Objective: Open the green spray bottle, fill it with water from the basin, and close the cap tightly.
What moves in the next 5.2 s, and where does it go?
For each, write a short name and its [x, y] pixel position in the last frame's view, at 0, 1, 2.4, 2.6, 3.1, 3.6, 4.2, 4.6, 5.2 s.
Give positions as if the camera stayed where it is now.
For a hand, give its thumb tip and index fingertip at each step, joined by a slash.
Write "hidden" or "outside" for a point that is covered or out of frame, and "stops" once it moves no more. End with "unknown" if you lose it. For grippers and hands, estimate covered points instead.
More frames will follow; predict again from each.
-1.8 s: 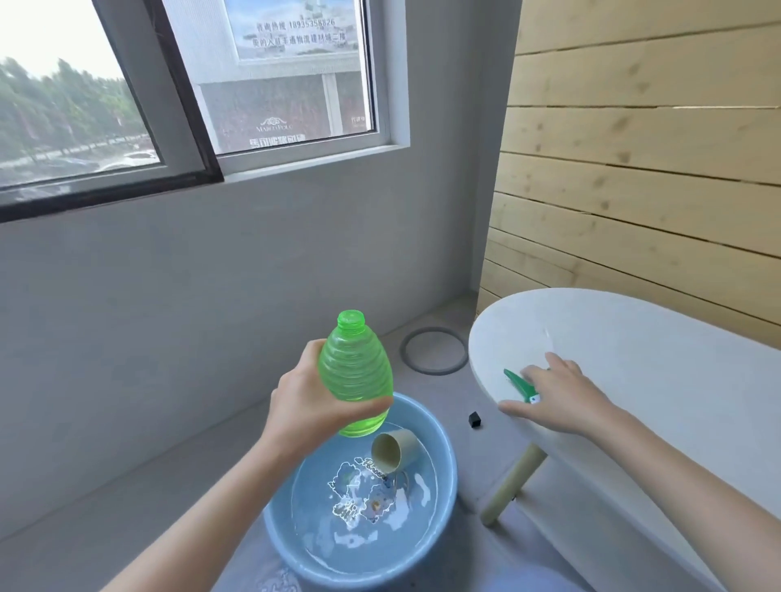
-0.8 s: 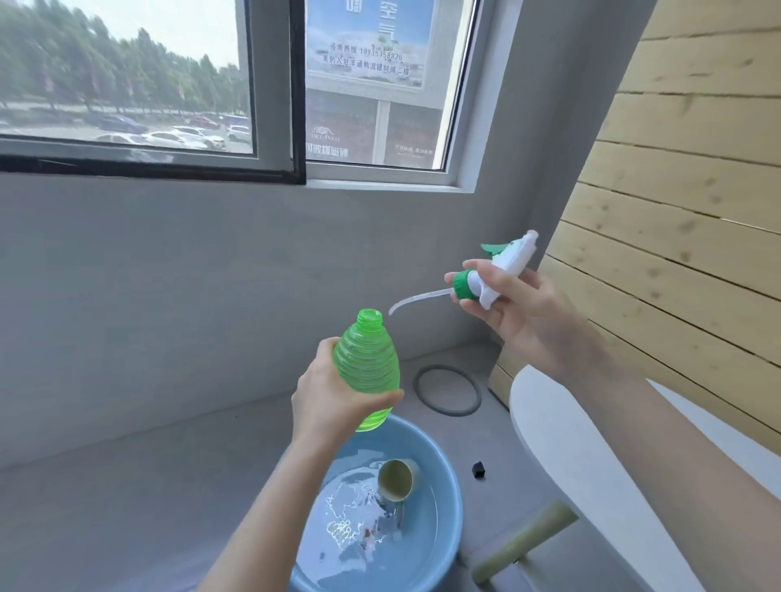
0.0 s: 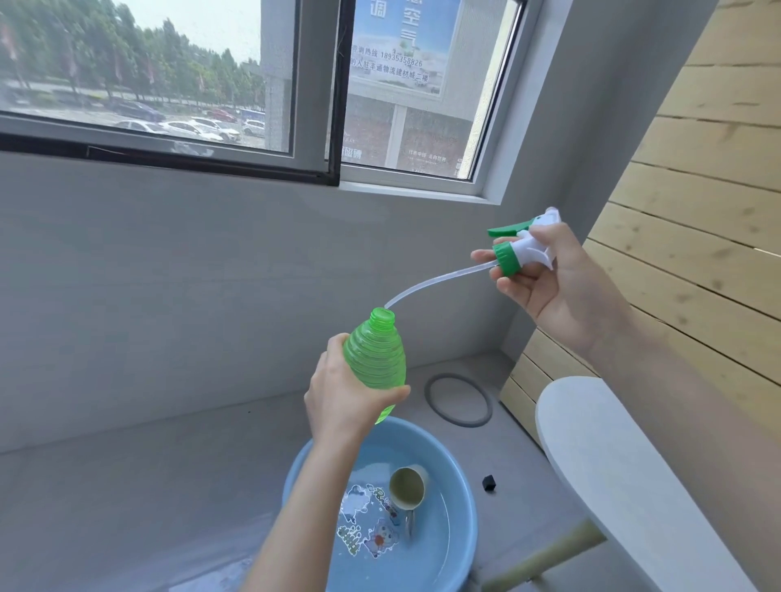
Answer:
green ribbed bottle: [376, 361] [389, 341] [392, 314] [388, 315] [379, 314] [379, 317] stops
white spray head with green trigger: [530, 243] [457, 217] [402, 234] [402, 231] [399, 229] [393, 233] stops
left hand: [410, 384]/[359, 339] [421, 364]/[378, 319] [428, 331]/[381, 291] [423, 331]/[377, 292] [414, 332]/[366, 291] [414, 335]/[365, 294] stops
right hand: [522, 226]/[497, 242] [451, 228]/[442, 239] [404, 262]/[409, 256] [392, 266]/[404, 256] [368, 250]/[407, 281] [388, 275]/[391, 252] [372, 281]/[392, 268] [359, 279]/[408, 273] [372, 279]/[390, 255]

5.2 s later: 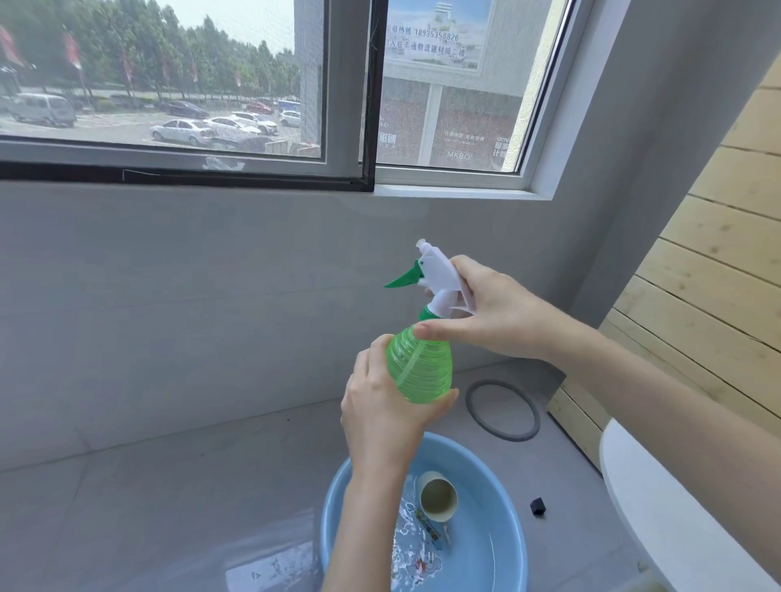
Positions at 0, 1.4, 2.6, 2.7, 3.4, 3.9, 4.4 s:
green ribbed bottle: [420, 366] [421, 366] [412, 364] [415, 363] [512, 385] outside hidden
white spray head with green trigger: [438, 275] [437, 277] [422, 282] [427, 281] [546, 253] outside hidden
left hand: [458, 389]/[400, 335] [461, 390]/[401, 336] [454, 377]/[394, 338] [461, 379]/[393, 337] [567, 432]/[505, 337] outside unknown
right hand: [414, 328]/[434, 294] [410, 325]/[437, 289] [404, 312]/[409, 306] [407, 307]/[413, 307] [514, 282]/[526, 267] outside unknown

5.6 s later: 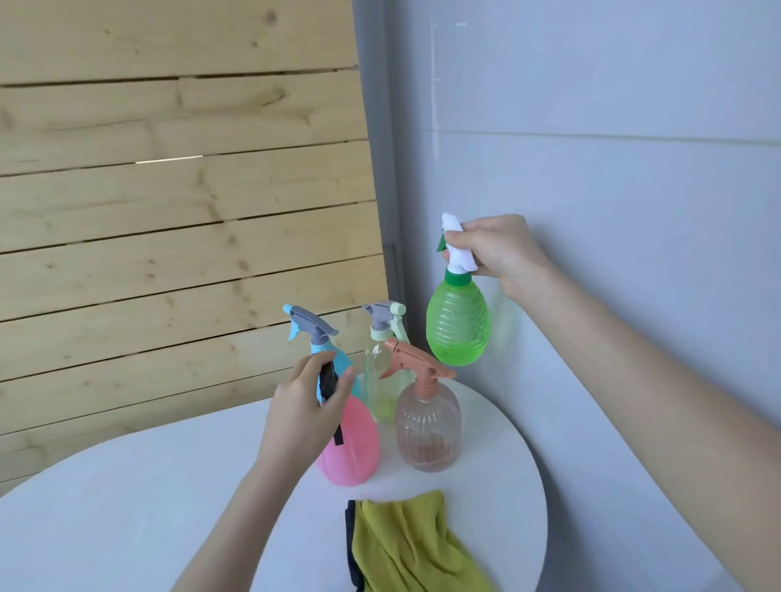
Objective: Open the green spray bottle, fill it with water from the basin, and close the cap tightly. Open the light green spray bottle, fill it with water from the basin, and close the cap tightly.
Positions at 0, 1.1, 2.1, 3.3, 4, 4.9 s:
green ribbed bottle: [458, 322] [455, 375] [457, 377] [457, 377] [457, 377] hidden
white spray head with green trigger: [456, 245] [446, 318] [443, 333] [443, 333] [443, 333] hidden
light green translucent bottle: [384, 378] [384, 378] [384, 378] [343, 287] [173, 333] outside
gray spray head with pale green trigger: [386, 317] [386, 317] [381, 315] [359, 200] [242, 226] outside
left hand: [349, 371]/[339, 354] [340, 380]/[345, 362] [339, 381]/[341, 365] [373, 343]/[298, 289] [223, 361]/[101, 286] unknown
right hand: [449, 249]/[451, 250] [441, 310]/[436, 311] [360, 315]/[373, 291] [362, 196]/[325, 178] [176, 240]/[152, 170] unknown

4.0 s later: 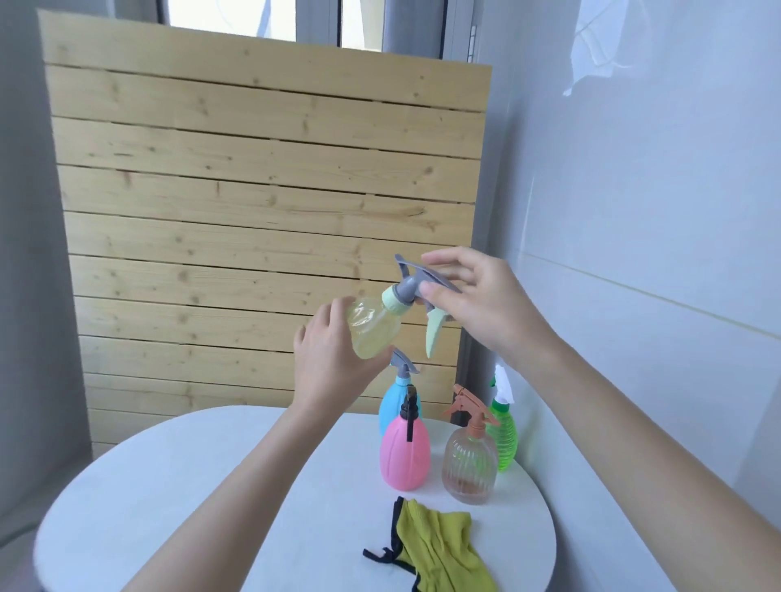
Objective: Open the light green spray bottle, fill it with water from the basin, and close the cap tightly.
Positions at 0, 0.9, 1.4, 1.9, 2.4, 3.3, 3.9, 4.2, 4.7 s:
light green translucent bottle: [371, 327] [28, 448] outside outside outside outside outside outside outside
gray spray head with pale green trigger: [419, 288] [112, 388] outside outside outside outside outside outside outside
left hand: [388, 347]/[350, 299] [69, 472]/[7, 414] outside outside outside outside outside outside outside
right hand: [417, 289]/[414, 266] [101, 377]/[109, 318] outside outside outside outside outside outside outside

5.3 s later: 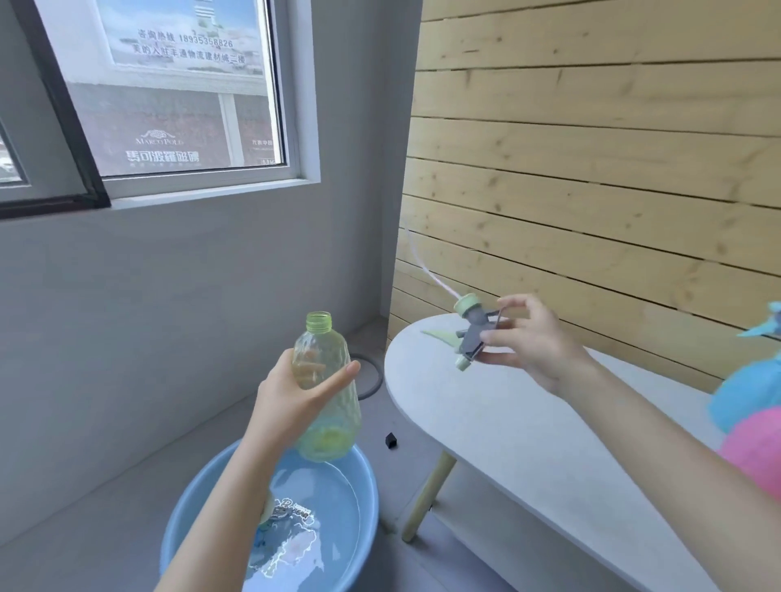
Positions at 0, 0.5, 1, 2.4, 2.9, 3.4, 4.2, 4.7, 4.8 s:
light green translucent bottle: [325, 391] [343, 384] [322, 382] [180, 358] [254, 404] [302, 475] [311, 528] stops
gray spray head with pale green trigger: [473, 330] [445, 391] [437, 394] [424, 400] [424, 400] hidden hidden hidden hidden
left hand: [358, 367]/[328, 357] [372, 361]/[349, 353] [350, 356]/[326, 350] [111, 359]/[141, 354] [150, 464]/[155, 458] [204, 518]/[179, 504] [210, 555]/[179, 543] stops
right hand: [486, 340]/[492, 308] [453, 400]/[460, 391] [442, 394]/[453, 391] [163, 405]/[187, 308] [241, 431]/[265, 381] [289, 486]/[313, 454] [292, 539]/[326, 502] stops

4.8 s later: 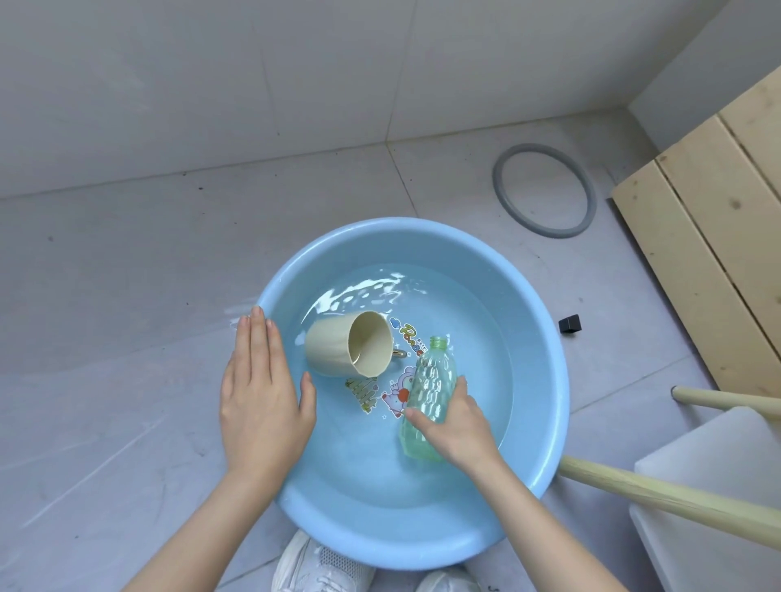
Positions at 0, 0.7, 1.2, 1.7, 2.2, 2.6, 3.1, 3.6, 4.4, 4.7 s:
right hand: [405, 402]/[462, 369] [401, 387]/[460, 367] [399, 385]/[458, 368] stops

